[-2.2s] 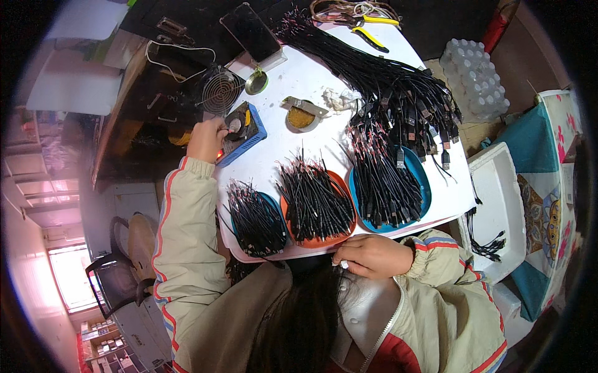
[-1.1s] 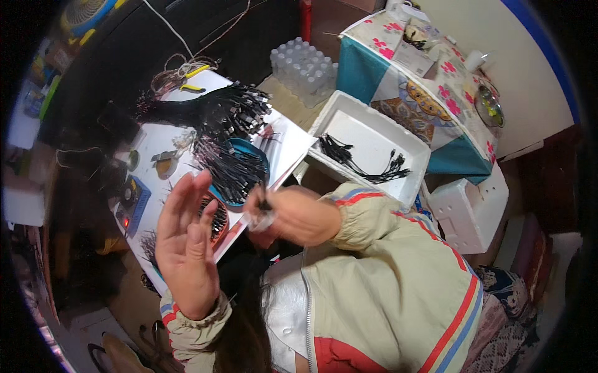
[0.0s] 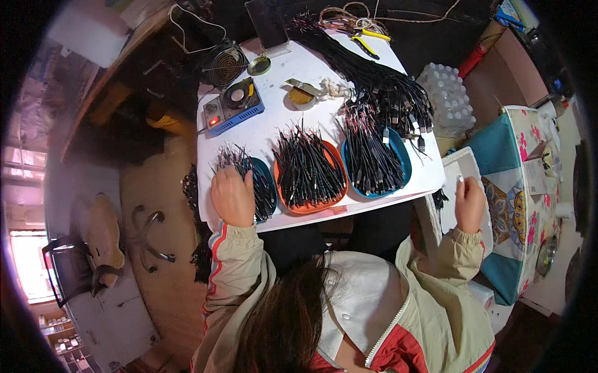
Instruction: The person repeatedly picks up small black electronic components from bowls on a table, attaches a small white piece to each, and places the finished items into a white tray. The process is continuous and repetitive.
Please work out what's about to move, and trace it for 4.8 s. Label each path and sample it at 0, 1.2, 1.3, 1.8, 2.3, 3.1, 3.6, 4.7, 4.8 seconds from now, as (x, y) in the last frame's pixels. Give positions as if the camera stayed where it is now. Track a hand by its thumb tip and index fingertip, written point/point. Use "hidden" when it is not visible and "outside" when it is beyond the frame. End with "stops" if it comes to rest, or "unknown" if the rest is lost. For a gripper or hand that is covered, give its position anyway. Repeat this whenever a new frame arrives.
short black cable bunch: hidden (214, 176) (232, 183) (287, 207) (300, 219) (305, 225) (310, 232) (320, 191) (320, 191)
left hand: (246, 175)/(236, 178) (218, 177)/(222, 173) (227, 182)/(235, 178) (274, 198)/(283, 194) (293, 204)/(297, 197) (293, 220)/(299, 210) (299, 227)/(307, 222) (316, 194)/(323, 194) (317, 193)/(325, 193)
right hand: (458, 181)/(461, 187) (314, 157)/(317, 150) (305, 177)/(310, 172) (300, 227)/(307, 217) (323, 216)/(327, 208) (314, 217)/(314, 206) (314, 222)/(307, 212) (389, 149)/(394, 146) (389, 149)/(394, 147)

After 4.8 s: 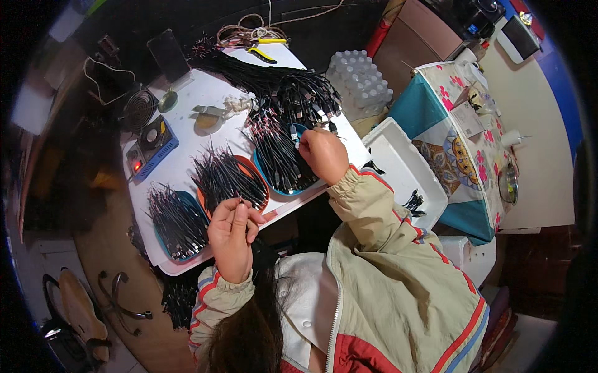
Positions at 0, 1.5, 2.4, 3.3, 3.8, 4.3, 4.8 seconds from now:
short black cable bunch: (242, 203) (253, 208) (263, 212) (227, 193) (229, 228) (242, 234) (252, 224)
left hand: (240, 206)/(247, 204) (245, 209)/(252, 203) (261, 219)/(269, 220) (218, 194)/(232, 196) (226, 234)/(236, 230) (231, 231)/(247, 225) (248, 232)/(247, 218)
right hand: (303, 144)/(306, 140) (261, 204)/(262, 192) (266, 197)/(259, 195) (276, 135)/(288, 133) (269, 231)/(263, 225) (263, 216)/(256, 211) (268, 218)/(265, 211)

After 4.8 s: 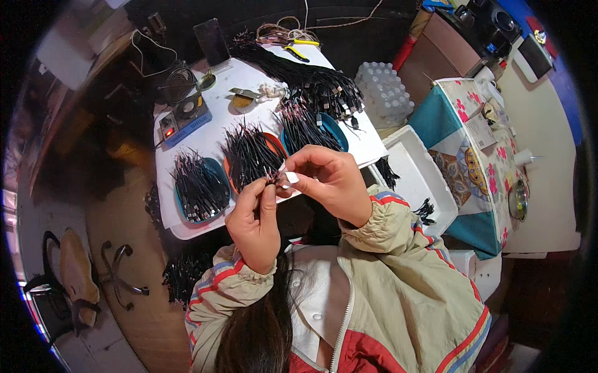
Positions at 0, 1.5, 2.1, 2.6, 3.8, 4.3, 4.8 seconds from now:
short black cable bunch: (274, 183) (278, 192) (287, 201) (298, 210) stops
left hand: (269, 189)/(270, 178) (272, 199)/(276, 184) (282, 207)/(293, 201) (294, 212)/(306, 209) (288, 207)/(300, 211) (294, 213)/(305, 216) (291, 211)/(302, 212)
right hand: (289, 178)/(287, 173) (290, 182)/(280, 178) (297, 187)/(286, 186) (298, 202)/(297, 204) (296, 197)/(289, 196) (299, 207)/(295, 206) (298, 200)/(286, 200)

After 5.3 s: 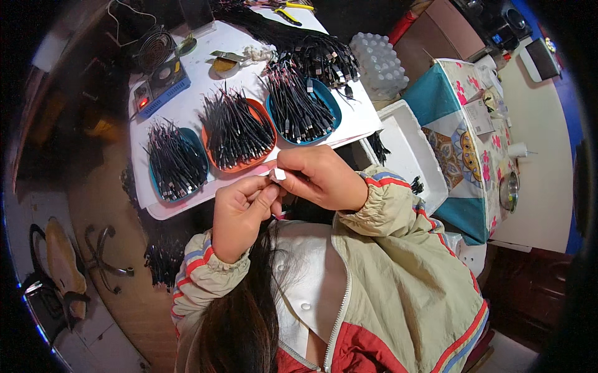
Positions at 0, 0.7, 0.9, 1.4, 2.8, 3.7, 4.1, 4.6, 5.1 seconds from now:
short black cable bunch: (277, 189) (284, 202) (284, 197) (281, 187) (282, 210) (284, 215) (282, 218) (282, 223) (277, 220)
left hand: (275, 186)/(283, 187) (280, 205)/(287, 212) (277, 203)/(279, 199) (278, 195)/(277, 184) (274, 213)/(278, 204) (280, 217)/(284, 211) (278, 219)/(282, 215) (273, 225)/(282, 215) (271, 219)/(276, 212)
right hand: (279, 176)/(288, 173) (303, 198)/(297, 192) (298, 189)/(301, 186) (304, 187)/(301, 168) (292, 211)/(287, 199) (298, 209)/(296, 203) (308, 205)/(303, 198) (297, 223)/(295, 212) (293, 223)/(289, 207)

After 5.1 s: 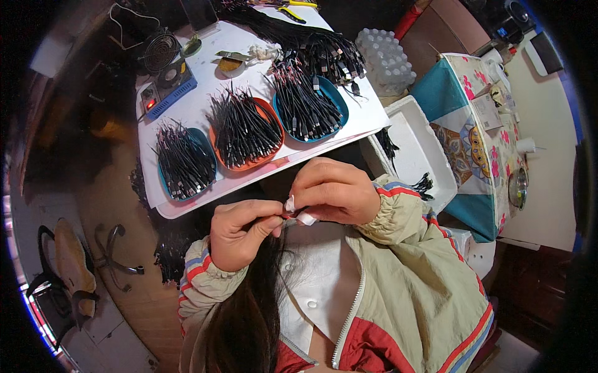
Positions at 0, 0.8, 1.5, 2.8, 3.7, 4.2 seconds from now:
short black cable bunch: (284, 217) (275, 211) (275, 190) (212, 75) (214, 74) (157, 80)
left hand: (278, 217)/(284, 210) (270, 207)/(272, 199) (266, 194)/(265, 183) (212, 76)/(211, 73) (214, 75)/(214, 72) (159, 84)/(157, 83)
right hand: (300, 220)/(296, 204) (298, 209)/(292, 199) (303, 175)/(300, 157) (296, 182)/(286, 178) (296, 185)/(285, 180) (297, 180)/(289, 173)

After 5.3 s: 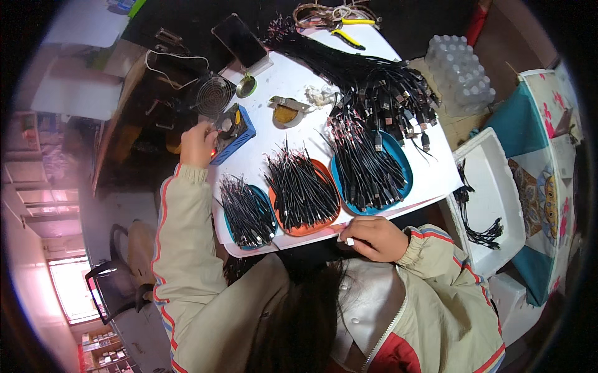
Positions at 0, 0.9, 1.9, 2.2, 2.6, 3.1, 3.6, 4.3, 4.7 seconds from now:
short black cable bunch: (211, 129) (522, 182) hidden hidden hidden hidden hidden hidden hidden
short black cable bunch: hidden hidden hidden hidden (194, 207) (275, 251) (289, 262) (292, 279) (296, 276)
left hand: (216, 134)/(214, 133) (288, 250)/(290, 238) (230, 196)/(228, 197) (224, 198)/(225, 197) (199, 209)/(197, 205) (259, 253)/(262, 244) (281, 262)/(285, 254) (291, 279)/(297, 274) (295, 277)/(297, 267)
right hand: (353, 244)/(344, 239) (515, 210)/(510, 216) (336, 199)/(342, 193) (318, 183)/(327, 180) (304, 184)/(305, 178) (299, 259)/(294, 256) (306, 263)/(301, 254) (294, 281)/(293, 274) (296, 278)/(297, 271)

